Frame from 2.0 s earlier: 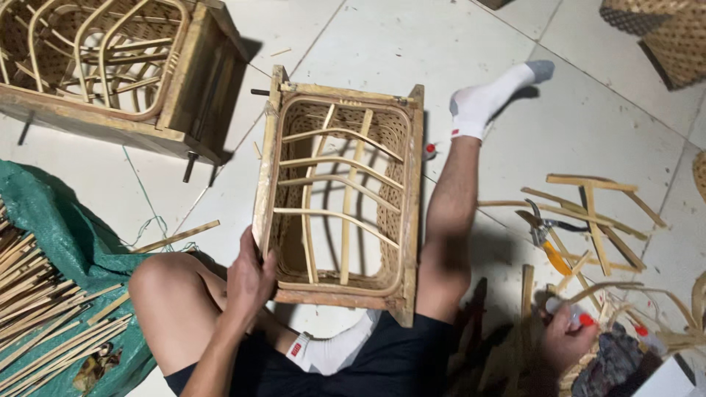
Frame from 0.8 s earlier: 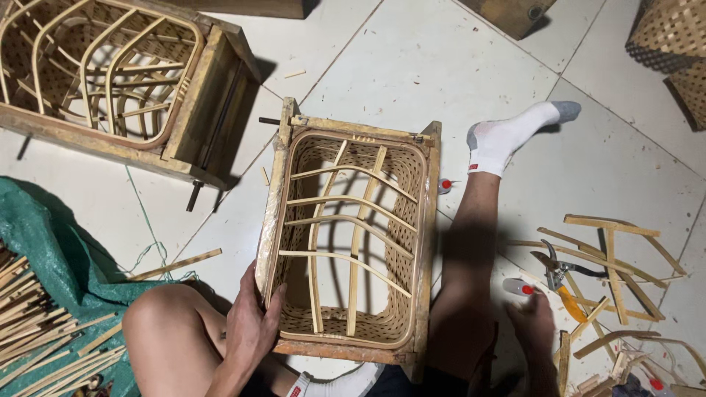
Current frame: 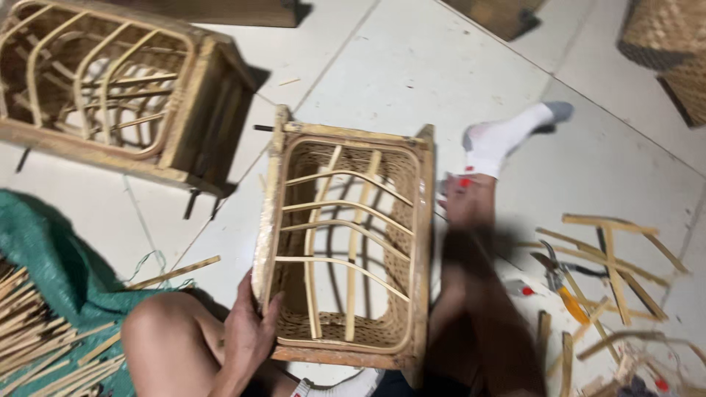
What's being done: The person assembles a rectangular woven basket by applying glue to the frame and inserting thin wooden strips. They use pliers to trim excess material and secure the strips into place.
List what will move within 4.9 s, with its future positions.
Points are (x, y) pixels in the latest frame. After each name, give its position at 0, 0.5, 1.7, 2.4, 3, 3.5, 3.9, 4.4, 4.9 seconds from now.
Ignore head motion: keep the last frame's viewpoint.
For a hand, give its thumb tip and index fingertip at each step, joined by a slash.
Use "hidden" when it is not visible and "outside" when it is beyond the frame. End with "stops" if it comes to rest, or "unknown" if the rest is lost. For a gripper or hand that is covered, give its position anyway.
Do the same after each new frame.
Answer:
small glue bottle with red nozzle: (457, 185) (356, 157) (356, 144) (374, 148) (404, 150) (428, 153) (450, 162) (463, 195) (440, 230)
right hand: (447, 176)/(454, 171) (369, 168)/(372, 140) (379, 150)/(378, 131) (396, 152)/(391, 134) (416, 159)/(415, 138) (440, 161)/(435, 140) (453, 167)/(454, 148) (449, 208)/(461, 198) (437, 222)/(424, 232)

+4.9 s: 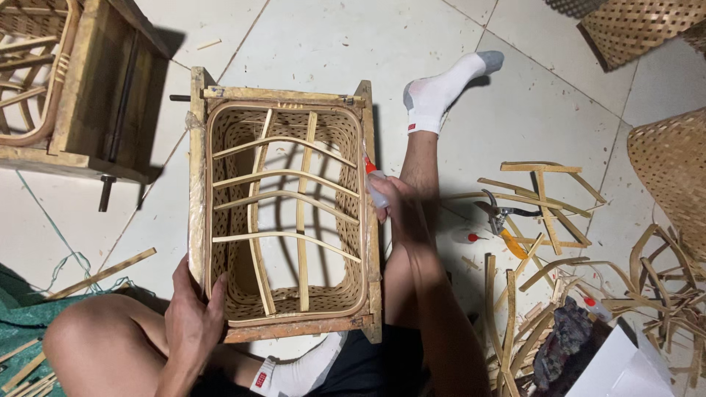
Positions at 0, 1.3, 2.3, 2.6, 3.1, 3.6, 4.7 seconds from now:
small glue bottle with red nozzle: (376, 185) (376, 242) (377, 284) (380, 314) (381, 326) (386, 353) (368, 334)
left hand: (221, 280)/(187, 256) (221, 281)/(187, 255) (221, 289)/(185, 263) (222, 290)/(187, 265) (221, 293)/(187, 268) (221, 293)/(186, 266) (217, 323)/(196, 294)
right hand: (378, 179)/(368, 192) (374, 234)/(371, 246) (373, 280)/(370, 289) (378, 309)/(374, 314) (380, 320)/(375, 325) (382, 354)/(379, 346) (376, 345)/(373, 322)

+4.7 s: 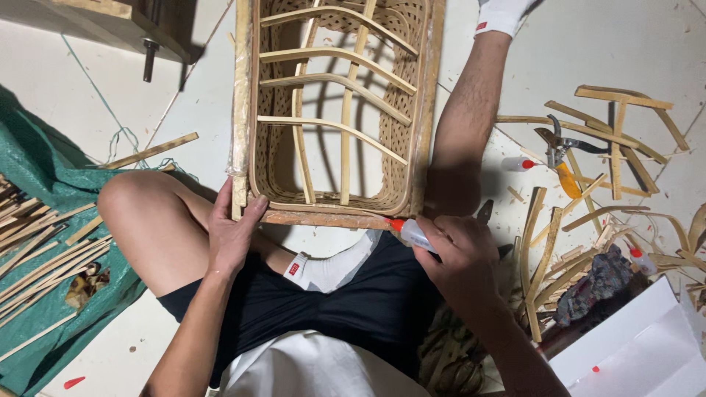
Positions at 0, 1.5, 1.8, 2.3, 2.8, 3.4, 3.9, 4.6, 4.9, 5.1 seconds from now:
small glue bottle with red nozzle: (414, 233) (373, 225) (353, 219) (343, 222) (329, 221) (327, 215) (267, 144) (252, 111) (259, 107) (261, 109)
left hand: (263, 200)/(243, 172) (267, 199)/(243, 172) (261, 195)/(245, 173) (257, 193)/(245, 172) (254, 194)/(247, 173) (252, 192)/(248, 173) (235, 197)/(246, 180) stops
right hand: (419, 245)/(422, 221) (375, 237)/(373, 210) (362, 233)/(360, 210) (349, 233)/(346, 209) (337, 230)/(330, 209) (330, 227)/(328, 201) (286, 133)/(253, 124) (263, 110)/(237, 87) (284, 92)/(247, 83) (284, 98)/(244, 85)

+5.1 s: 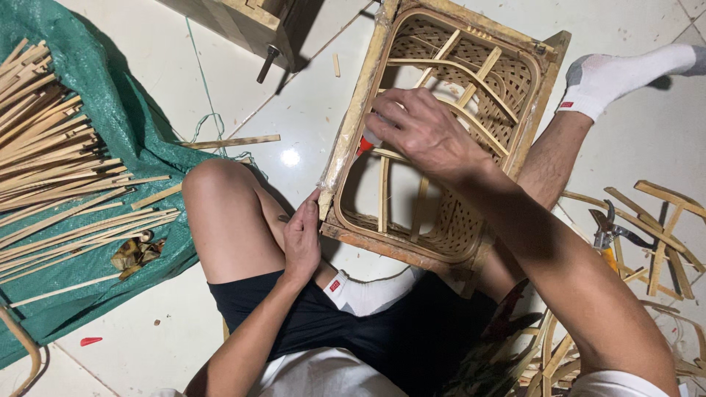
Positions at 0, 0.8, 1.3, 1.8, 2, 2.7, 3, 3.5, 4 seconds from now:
small glue bottle with red nozzle: (372, 137) (393, 86) (392, 88) (410, 40) (408, 41) (411, 0) outside outside outside
right hand: (394, 132)/(366, 112) (402, 89)/(393, 64) (407, 83)/(392, 65) (418, 36)/(414, 14) (425, 26)/(412, 17) outside outside outside outside

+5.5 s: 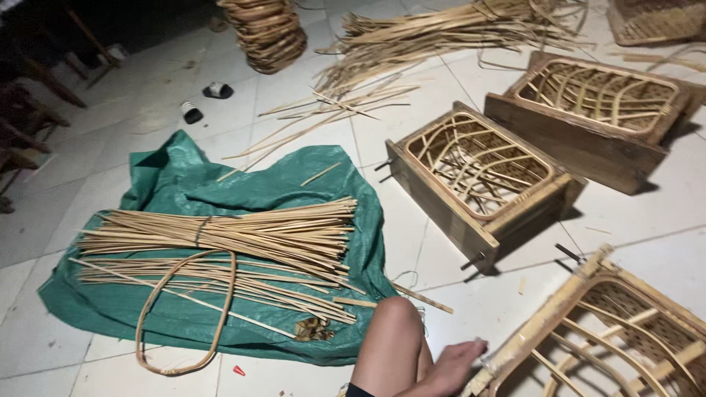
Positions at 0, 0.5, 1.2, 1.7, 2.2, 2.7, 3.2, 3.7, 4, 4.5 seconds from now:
woven basket in wooden clamp frame: (612, 353) (569, 379) (579, 358) (577, 360) (572, 354) (577, 351) (576, 353) (580, 352) (577, 351) (576, 346)
small glue bottle with red nozzle: hidden (702, 355) outside outside outside outside outside outside outside outside
left hand: (478, 342)/(485, 345) (460, 330)/(465, 332) (469, 311)/(476, 320) (467, 310)/(474, 321) (462, 307)/(468, 318) (466, 307)/(467, 319) (469, 306)/(471, 317) (467, 306)/(469, 320) (465, 305)/(465, 326) (460, 306)/(459, 324)
right hand: (656, 347)/(681, 344) (698, 369)/outside outside outside outside outside outside outside outside outside

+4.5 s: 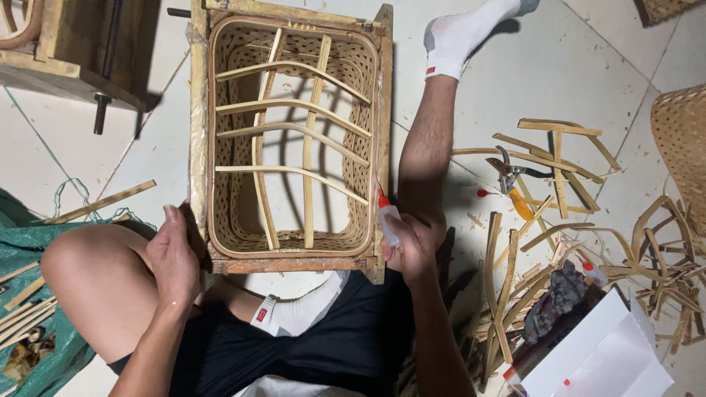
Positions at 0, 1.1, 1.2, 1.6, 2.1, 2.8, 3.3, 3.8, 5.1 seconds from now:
small glue bottle with red nozzle: (388, 221) (387, 257) (387, 260) (384, 288) (385, 275) (371, 267) (356, 267) (337, 268) (283, 270)
left hand: (172, 213)/(201, 221) (178, 215)/(205, 220) (178, 215)/(205, 222) (173, 214)/(201, 215) (219, 254)/(196, 226) (225, 255)/(197, 227) (224, 257)/(196, 228) (226, 260)/(194, 228) (228, 262)/(197, 228)
right hand: (393, 219)/(384, 228) (393, 255)/(384, 268) (392, 259)/(384, 272) (391, 287)/(378, 293) (383, 290)/(396, 259) (374, 280)/(377, 256) (360, 279)/(360, 254) (342, 281)/(339, 256) (290, 279)/(286, 260)

